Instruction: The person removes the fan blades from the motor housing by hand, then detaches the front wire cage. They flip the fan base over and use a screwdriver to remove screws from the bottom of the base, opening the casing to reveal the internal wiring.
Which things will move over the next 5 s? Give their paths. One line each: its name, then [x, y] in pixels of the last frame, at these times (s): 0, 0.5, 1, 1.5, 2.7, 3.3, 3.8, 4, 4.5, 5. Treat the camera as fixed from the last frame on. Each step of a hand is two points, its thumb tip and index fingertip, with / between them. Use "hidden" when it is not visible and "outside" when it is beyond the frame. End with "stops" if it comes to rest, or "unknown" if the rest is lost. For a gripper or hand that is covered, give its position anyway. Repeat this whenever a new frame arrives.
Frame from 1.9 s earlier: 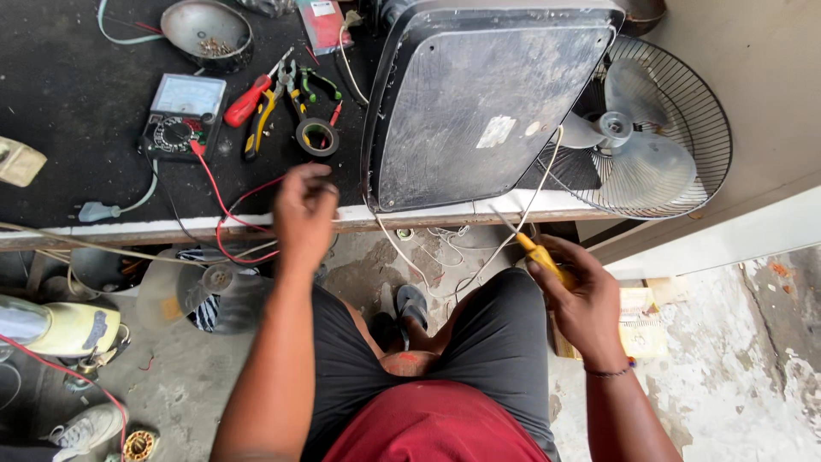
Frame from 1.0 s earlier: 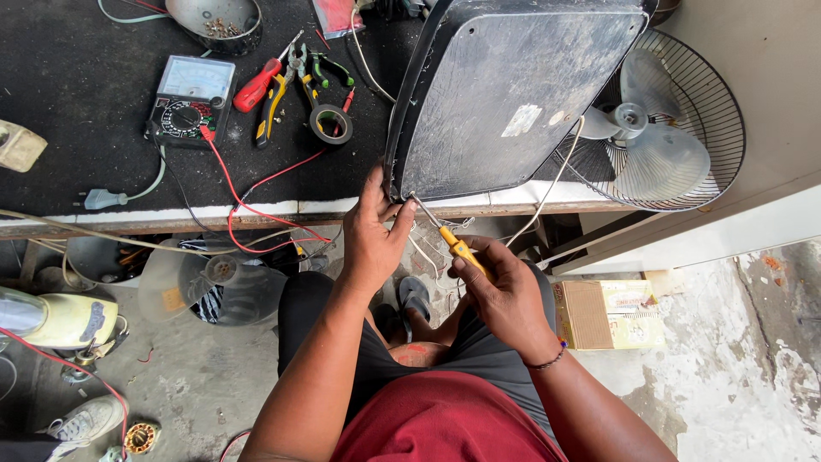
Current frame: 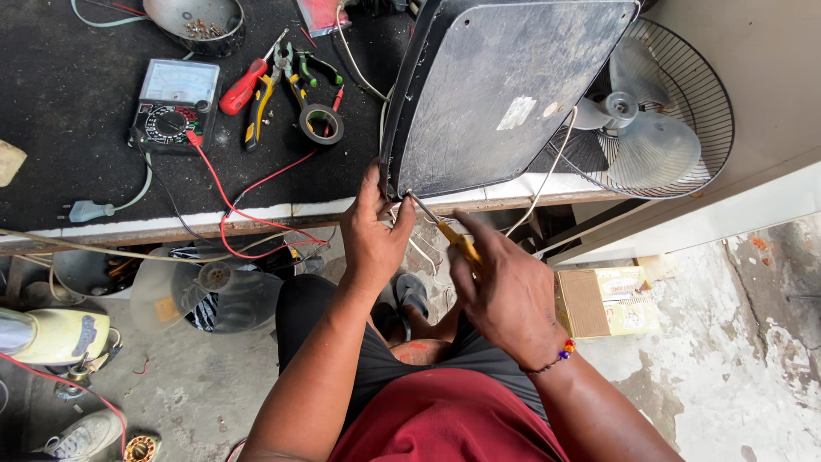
yellow-handled screwdriver: [452, 236] [460, 232] [455, 235] [458, 229] [455, 233] [457, 234] [452, 229] [454, 230] [503, 238] [478, 216]
left hand: [406, 204]/[379, 163] [405, 202]/[377, 159] [406, 201]/[375, 158] [406, 205]/[379, 173] [406, 201]/[417, 191] [407, 201]/[416, 190] [406, 201]/[416, 192] [408, 200]/[416, 192] [416, 192]/[406, 195] [414, 193]/[414, 192]
right hand: [454, 251]/[458, 217] [467, 249]/[483, 225] [465, 255]/[458, 227] [473, 253]/[452, 238] [461, 254]/[458, 217] [466, 256]/[463, 213] [460, 255]/[449, 230] [474, 259]/[456, 239] [501, 253]/[498, 227] [476, 234]/[484, 203]

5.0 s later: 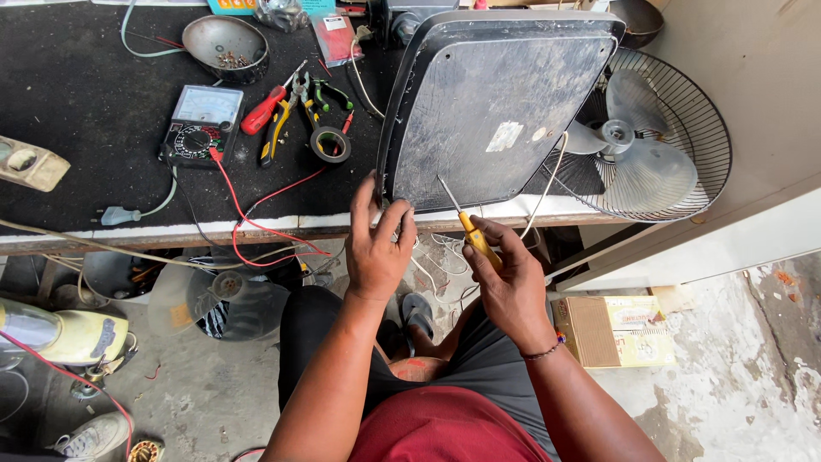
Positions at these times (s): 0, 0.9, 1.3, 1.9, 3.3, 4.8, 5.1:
yellow-handled screwdriver: [471, 231] [477, 231] [480, 231] [579, 197] [591, 180] [601, 176] [600, 181]
left hand: [410, 208]/[409, 206] [300, 145]/[296, 141] [300, 69]/[275, 38] [517, 94]/[518, 26] [520, 96]/[530, 10] [572, 135]/[562, 135] [568, 137]/[561, 136]
right hand: [468, 249]/[476, 219] [472, 249]/[477, 220] [478, 249]/[479, 222] [574, 211]/[583, 187] [586, 193]/[596, 164] [618, 187]/[611, 174] [609, 199]/[607, 173]

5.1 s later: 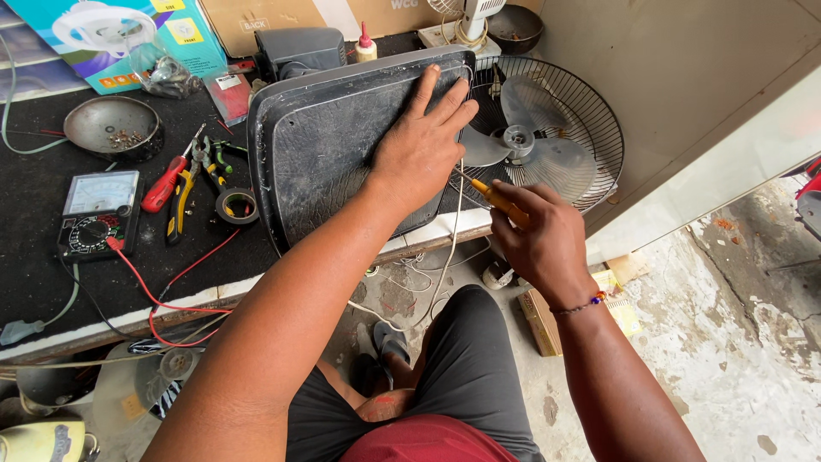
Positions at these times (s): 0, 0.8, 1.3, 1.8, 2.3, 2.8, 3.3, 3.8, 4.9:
yellow-handled screwdriver: [490, 194] [488, 196] [491, 195] [506, 202] [527, 210] [525, 218] [543, 216] [495, 137] [488, 150]
left hand: [456, 156]/[452, 155] [458, 157]/[454, 152] [457, 159]/[454, 154] [457, 155]/[453, 151] [466, 141]/[469, 128] [189, 208]/[187, 204] [207, 187]/[203, 176] [294, 211]/[278, 189] [279, 211]/[287, 209]
right hand: [501, 209]/[496, 185] [489, 206]/[490, 192] [486, 205]/[496, 178] [508, 216]/[511, 194] [522, 228]/[533, 206] [516, 232]/[531, 212] [534, 229]/[548, 216] [462, 145]/[469, 137] [477, 156]/[476, 141]

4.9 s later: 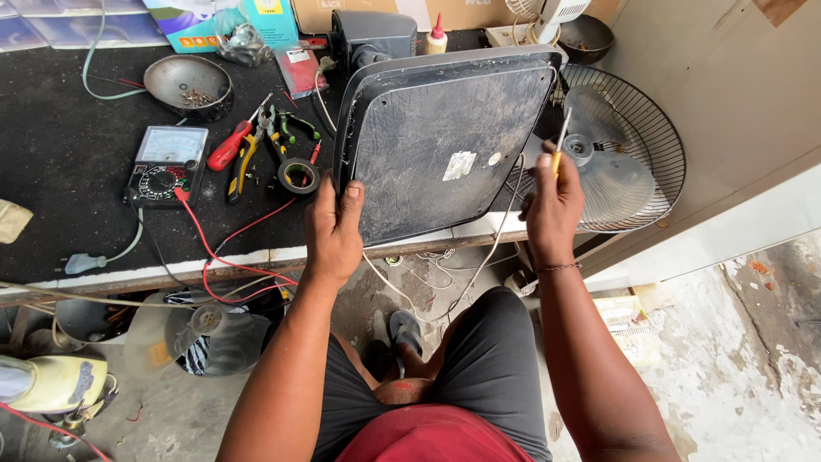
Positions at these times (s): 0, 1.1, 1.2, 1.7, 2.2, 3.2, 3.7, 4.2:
yellow-handled screwdriver: [558, 154] [401, 245] [389, 259] [374, 261] [382, 254] [331, 269] [624, 191] hidden
dark grey fan base cover plate: [449, 154] [449, 154] [449, 154] [449, 154] [449, 154] [457, 156] [502, 216] [703, 157]
left hand: [352, 184]/[357, 183] [352, 182]/[359, 195] [349, 186]/[359, 196] [355, 185]/[357, 193] [350, 186]/[355, 190] [388, 200]/[332, 159] [411, 284]/[408, 271] [368, 226]/[310, 182]
right hand: [547, 158]/[546, 144] [384, 232]/[371, 225] [371, 232]/[353, 229] [363, 209]/[341, 208] [366, 201]/[343, 204] [341, 226]/[336, 228] [553, 200]/[581, 122] [778, 212]/[785, 188]

